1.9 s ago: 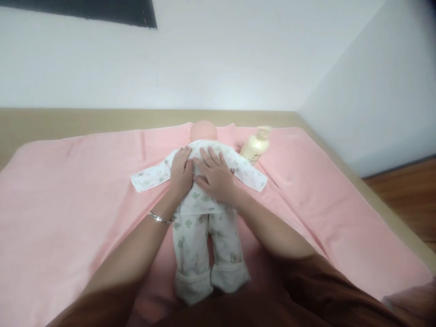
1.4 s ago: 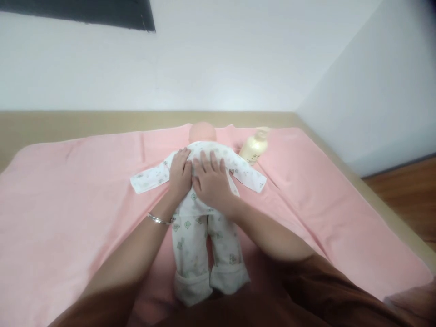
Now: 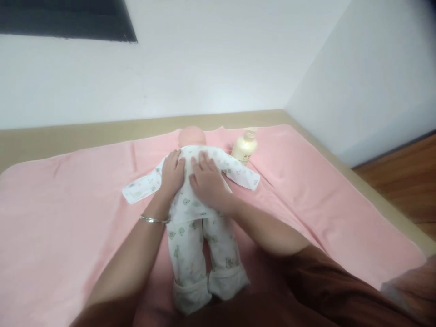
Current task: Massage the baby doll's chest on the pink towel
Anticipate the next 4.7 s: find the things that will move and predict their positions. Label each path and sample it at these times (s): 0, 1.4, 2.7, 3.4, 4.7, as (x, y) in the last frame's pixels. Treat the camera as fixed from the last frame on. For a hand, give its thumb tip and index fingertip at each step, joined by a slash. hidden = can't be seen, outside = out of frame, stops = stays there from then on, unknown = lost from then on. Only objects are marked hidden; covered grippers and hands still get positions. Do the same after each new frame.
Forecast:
left hand: (183, 158)/(183, 150) (192, 168)/(189, 156) (188, 162)/(184, 152) (189, 162)/(187, 152) (187, 159)/(188, 163)
right hand: (193, 173)/(194, 157) (198, 161)/(197, 150) (196, 163)/(195, 149) (197, 163)/(203, 157) (195, 169)/(196, 160)

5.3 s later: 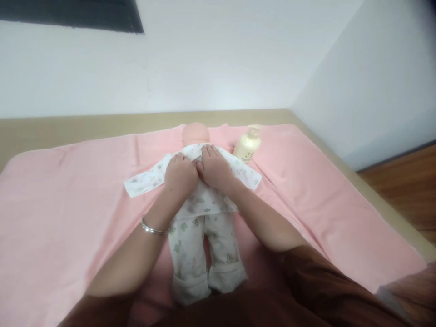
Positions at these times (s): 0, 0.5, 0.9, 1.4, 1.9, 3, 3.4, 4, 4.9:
left hand: (193, 164)/(192, 170) (191, 161)/(194, 165) (193, 163)/(195, 151) (189, 160)/(191, 148) (193, 165)/(197, 153) (183, 157)/(183, 148) (187, 158)/(185, 149) (189, 161)/(188, 150) (191, 164)/(194, 163)
right hand: (198, 161)/(203, 148) (198, 163)/(201, 155) (201, 158)/(207, 145) (201, 163)/(197, 153) (206, 157)/(200, 153) (193, 171)/(193, 156) (199, 160)/(203, 145) (196, 160)/(197, 145) (197, 158)/(200, 154)

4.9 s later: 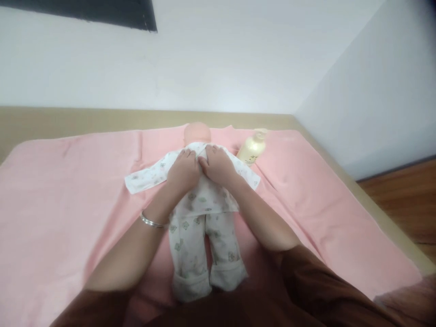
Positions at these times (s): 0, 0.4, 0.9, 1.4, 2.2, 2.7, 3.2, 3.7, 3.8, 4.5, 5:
left hand: (196, 162)/(199, 162) (193, 156)/(193, 154) (197, 161)/(195, 152) (194, 158)/(196, 153) (195, 158)/(194, 150) (197, 159)/(195, 150) (197, 159)/(195, 149) (195, 160)/(193, 150) (192, 159)/(191, 149) (187, 159)/(188, 150) (187, 159)/(188, 150)
right hand: (202, 157)/(205, 153) (201, 160)/(203, 155) (203, 157)/(204, 149) (202, 162)/(202, 153) (203, 158)/(203, 156) (202, 156)/(208, 148) (203, 156)/(208, 149) (203, 158)/(208, 149) (202, 162)/(206, 151) (201, 165)/(200, 146) (198, 168)/(195, 153)

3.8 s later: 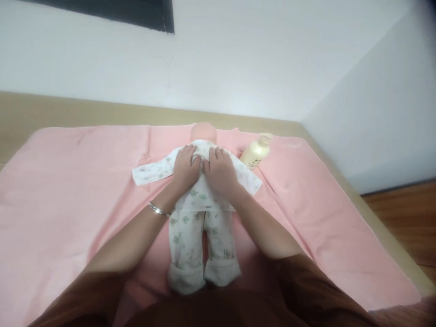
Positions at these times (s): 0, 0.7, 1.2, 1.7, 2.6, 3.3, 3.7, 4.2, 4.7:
left hand: (197, 157)/(196, 148) (192, 157)/(194, 148) (192, 157)/(194, 148) (191, 156)/(193, 148) (192, 156)/(195, 148) (240, 155)/(249, 153) (238, 122)/(246, 121) (235, 120)/(255, 123) (176, 130)/(193, 127)
right hand: (205, 161)/(211, 150) (205, 163)/(205, 145) (201, 166)/(200, 151) (198, 170)/(196, 153) (199, 168)/(191, 155) (256, 131)/(250, 109) (279, 119)/(271, 104) (260, 122)/(249, 132) (259, 132)/(256, 142)

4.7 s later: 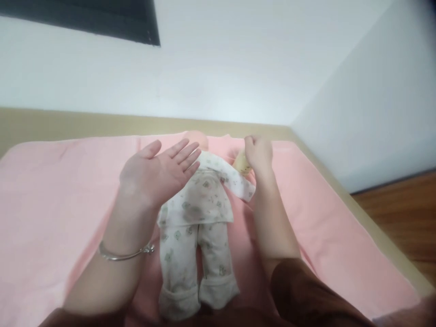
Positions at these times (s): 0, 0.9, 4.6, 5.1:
right hand: (250, 140)/(248, 150) (261, 131)/(264, 114) (171, 216)/(150, 166) (114, 281)/(123, 192)

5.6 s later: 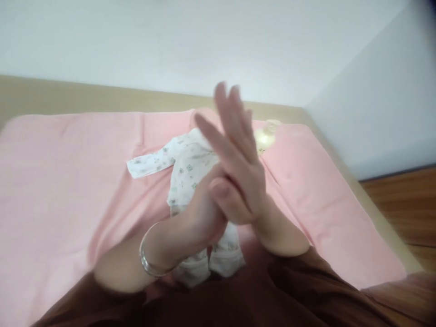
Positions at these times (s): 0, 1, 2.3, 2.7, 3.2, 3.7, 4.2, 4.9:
left hand: (208, 126)/(219, 121) (188, 141)/(196, 135) (186, 144)/(193, 136) (186, 144)/(193, 136) (184, 144)/(192, 136) (183, 145)/(191, 136) (192, 139)/(187, 128) (198, 144)/(199, 143)
right hand: (199, 184)/(182, 123) (200, 149)/(193, 138) (203, 149)/(200, 137) (195, 158)/(198, 140) (197, 152)/(190, 141) (188, 169)/(187, 148) (204, 144)/(207, 129) (204, 149)/(211, 139)

